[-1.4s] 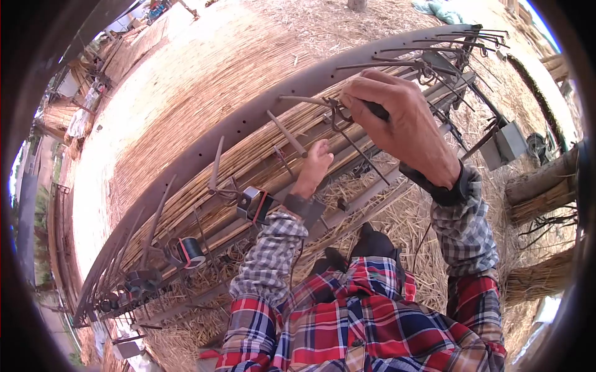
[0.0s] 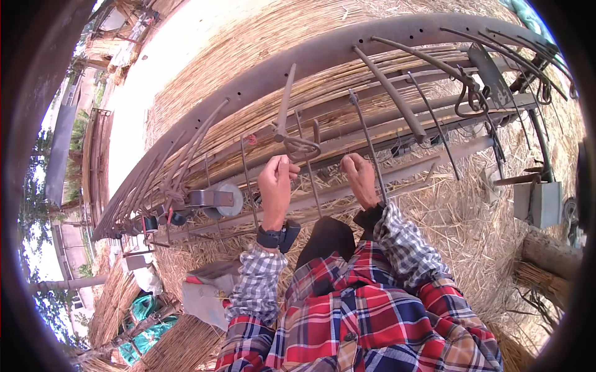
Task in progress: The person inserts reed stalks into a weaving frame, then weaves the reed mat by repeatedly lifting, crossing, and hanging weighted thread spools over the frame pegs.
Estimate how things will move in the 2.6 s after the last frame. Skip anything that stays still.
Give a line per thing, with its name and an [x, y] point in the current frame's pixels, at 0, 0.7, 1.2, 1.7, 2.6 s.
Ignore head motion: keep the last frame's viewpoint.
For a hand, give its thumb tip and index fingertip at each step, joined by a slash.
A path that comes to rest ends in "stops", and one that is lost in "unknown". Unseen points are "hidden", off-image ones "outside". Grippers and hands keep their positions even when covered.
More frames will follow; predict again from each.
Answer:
dark weighted thread spool: hidden [357, 239] [360, 240] [366, 275] [339, 151]
left hand: [289, 160]/[292, 157] [352, 211]/[370, 210] [360, 216]/[373, 208] [334, 150]/[355, 141] [324, 114]/[339, 122]
right hand: [346, 161]/[343, 165] [348, 235]/[353, 214] [347, 247]/[358, 223] [365, 265]/[352, 261] [352, 123]/[342, 127]

